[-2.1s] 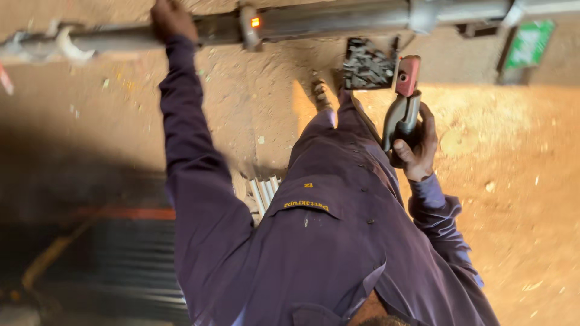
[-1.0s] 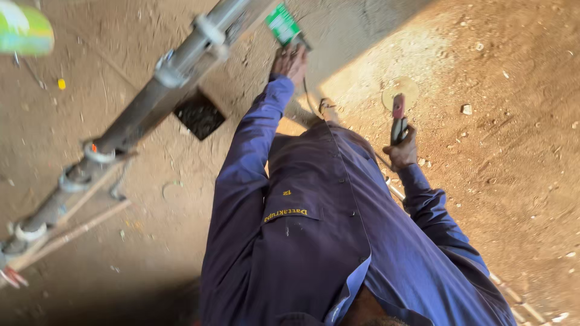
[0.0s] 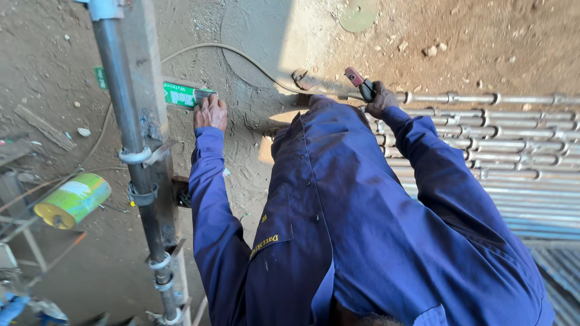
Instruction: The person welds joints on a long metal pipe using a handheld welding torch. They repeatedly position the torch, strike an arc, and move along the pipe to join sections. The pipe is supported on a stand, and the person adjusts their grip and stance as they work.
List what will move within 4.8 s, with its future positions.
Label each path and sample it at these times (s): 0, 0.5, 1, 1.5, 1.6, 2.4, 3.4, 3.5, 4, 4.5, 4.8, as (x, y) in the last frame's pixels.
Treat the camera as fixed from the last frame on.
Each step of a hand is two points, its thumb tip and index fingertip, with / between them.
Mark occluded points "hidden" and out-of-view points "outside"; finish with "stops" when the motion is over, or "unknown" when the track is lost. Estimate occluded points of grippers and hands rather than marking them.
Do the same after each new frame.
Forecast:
red and black electrode holder with cable: (362, 85) (356, 110) (343, 112) (358, 100) (358, 94) (347, 75) (342, 27) (339, 36) (328, 36) (310, 81) (298, 86)
thin welding rod: hidden hidden hidden hidden hidden (234, 156) (266, 104) (272, 105) (237, 58) (244, 127) (242, 128)
left hand: (217, 109)/(216, 105) (210, 112)/(210, 110) (206, 106)/(204, 104) (214, 102)/(216, 99) (221, 95)/(220, 95) (208, 141)/(212, 136) (267, 101)/(267, 94) (274, 106)/(275, 100) (243, 62)/(236, 49) (250, 129)/(249, 113) (243, 137)/(239, 122)
right hand: (367, 106)/(375, 84) (353, 130)/(368, 117) (341, 130)/(351, 121) (354, 114)/(366, 106) (352, 109)/(364, 97) (343, 94)/(349, 76) (340, 55)/(350, 31) (339, 62)/(347, 31) (331, 61)/(338, 34) (322, 96)/(305, 80) (312, 102)/(294, 88)

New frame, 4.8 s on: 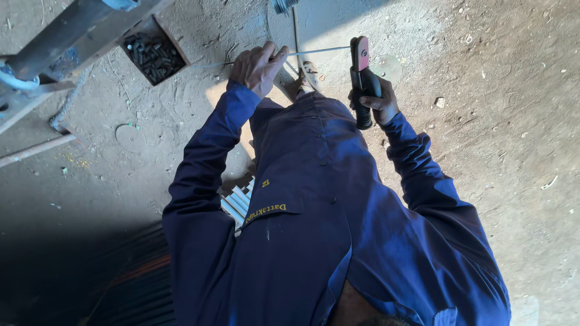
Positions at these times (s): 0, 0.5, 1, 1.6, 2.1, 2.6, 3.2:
red and black electrode holder with cable: (362, 80) (347, 79) (327, 75) (230, 100) (181, 84) (204, 57) (215, 52)
thin welding rod: (283, 55) (254, 64) (238, 79) (136, 80) (130, 34) (167, 4) hidden
left hand: (271, 63)/(285, 48) (258, 68)/(268, 52) (253, 82)/(253, 67) (157, 131)/(137, 127) (136, 117)/(108, 115) unknown
right hand: (362, 102)/(354, 77) (349, 100)/(341, 77) (333, 105)/(330, 70) (239, 134)/(227, 85) (182, 133)/(191, 65) (194, 108)/(216, 43) (204, 96)/(221, 38)

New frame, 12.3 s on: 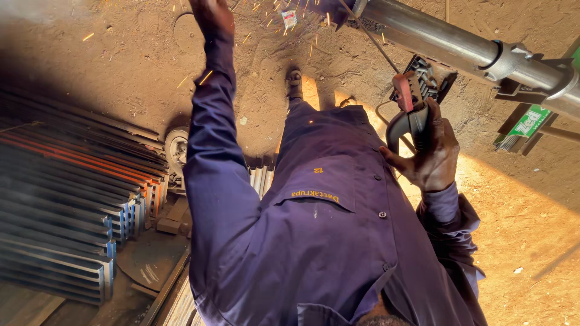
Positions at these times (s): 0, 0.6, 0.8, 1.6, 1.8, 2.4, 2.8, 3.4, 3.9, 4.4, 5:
red and black electrode holder with cable: (407, 111) (406, 112) (404, 113) (405, 111) (405, 110) (419, 113) (426, 124) (431, 148) (479, 176) (489, 177) (446, 150)
thin welding rod: (370, 37) (368, 38) (368, 39) (366, 36) (365, 35) (389, 36) (415, 39) (452, 68) (525, 142) (526, 101) (430, 36)
left hand: (228, 8)/outside (293, 134)/(287, 129) (287, 125)/(281, 115) (289, 117)/(281, 106) (286, 117)/(278, 106) (286, 113)/(279, 104) (237, 16)/(240, 11) outside (314, 44)/(314, 40) (405, 87)/(408, 82) (338, 89)/(334, 84)
right hand: (380, 149)/(432, 95) (378, 150)/(428, 97) (378, 150)/(428, 96) (378, 148)/(428, 94) (377, 148)/(427, 94) (384, 149)/(449, 124) (384, 152)/(440, 114) (388, 161)/(439, 141) (442, 176)/(490, 169) (456, 189)/(494, 169) (417, 171)/(452, 136)

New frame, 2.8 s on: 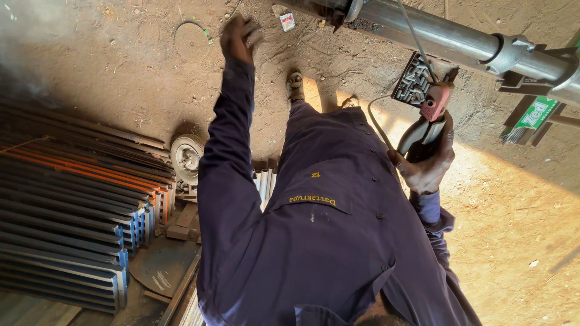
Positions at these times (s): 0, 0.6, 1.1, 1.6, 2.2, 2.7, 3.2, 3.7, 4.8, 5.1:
red and black electrode holder with cable: (429, 121) (435, 145) (484, 172) (494, 173) (450, 147) (337, 116) (292, 64) (287, 55) (236, 86) (221, 79)
thin welding rod: (415, 38) (454, 65) (529, 136) (529, 95) (431, 34) (287, 16) outside outside outside outside
small metal pin: hidden hidden hidden hidden (332, 90) (213, 75) (151, 35) hidden hidden hidden
left hand: (238, 21)/(241, 17) outside (315, 46)/(315, 42) (407, 86)/(410, 80) (339, 90)/(336, 85) (222, 67)/(218, 63) (156, 23)/(151, 23) outside outside outside
right hand: (388, 151)/(443, 111) (393, 160)/(443, 138) (447, 173)/(495, 165) (461, 185)/(500, 164) (422, 168)/(456, 133) (315, 146)/(346, 98) (274, 99)/(298, 47) (255, 77)/(299, 46) (199, 99)/(251, 85) (191, 95)/(236, 76)

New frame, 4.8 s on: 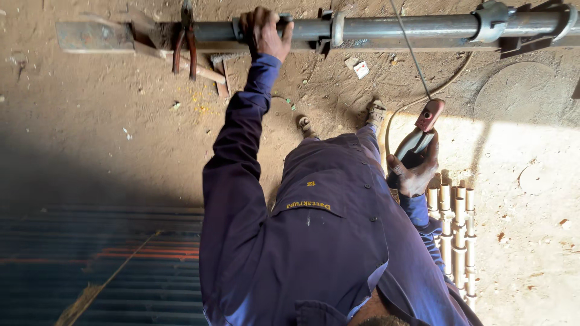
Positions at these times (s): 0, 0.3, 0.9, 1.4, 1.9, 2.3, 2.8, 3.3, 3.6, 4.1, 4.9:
red and black electrode holder with cable: (420, 136) (406, 133) (405, 128) (408, 124) (406, 122) (405, 122) (406, 122) (408, 123) (419, 109) (455, 79) (474, 76)
thin welding rod: (410, 48) (388, 40) (386, 36) (401, 27) (400, 30) (396, 32) (396, 32) (394, 33) (395, 18) outside outside
left hand: (290, 19)/(276, 15) (284, 16)/(275, 21) (276, 16)/(264, 17) (272, 13)/(262, 12) (270, 11)/(266, 8) (265, 18)/(271, 8) (266, 9)/(267, 5) (276, 15)/(264, 12) (273, 15)/(260, 12) (260, 19)/(250, 16) (256, 18)/(245, 10)
right hand: (385, 157)/(428, 130) (378, 156)/(417, 126) (377, 153)/(420, 123) (380, 148)/(426, 118) (377, 148)/(424, 118) (378, 148)/(421, 120) (376, 147)/(420, 120) (379, 149)/(425, 119) (394, 140)/(436, 102) (436, 117)/(472, 69) (455, 113)/(494, 62)

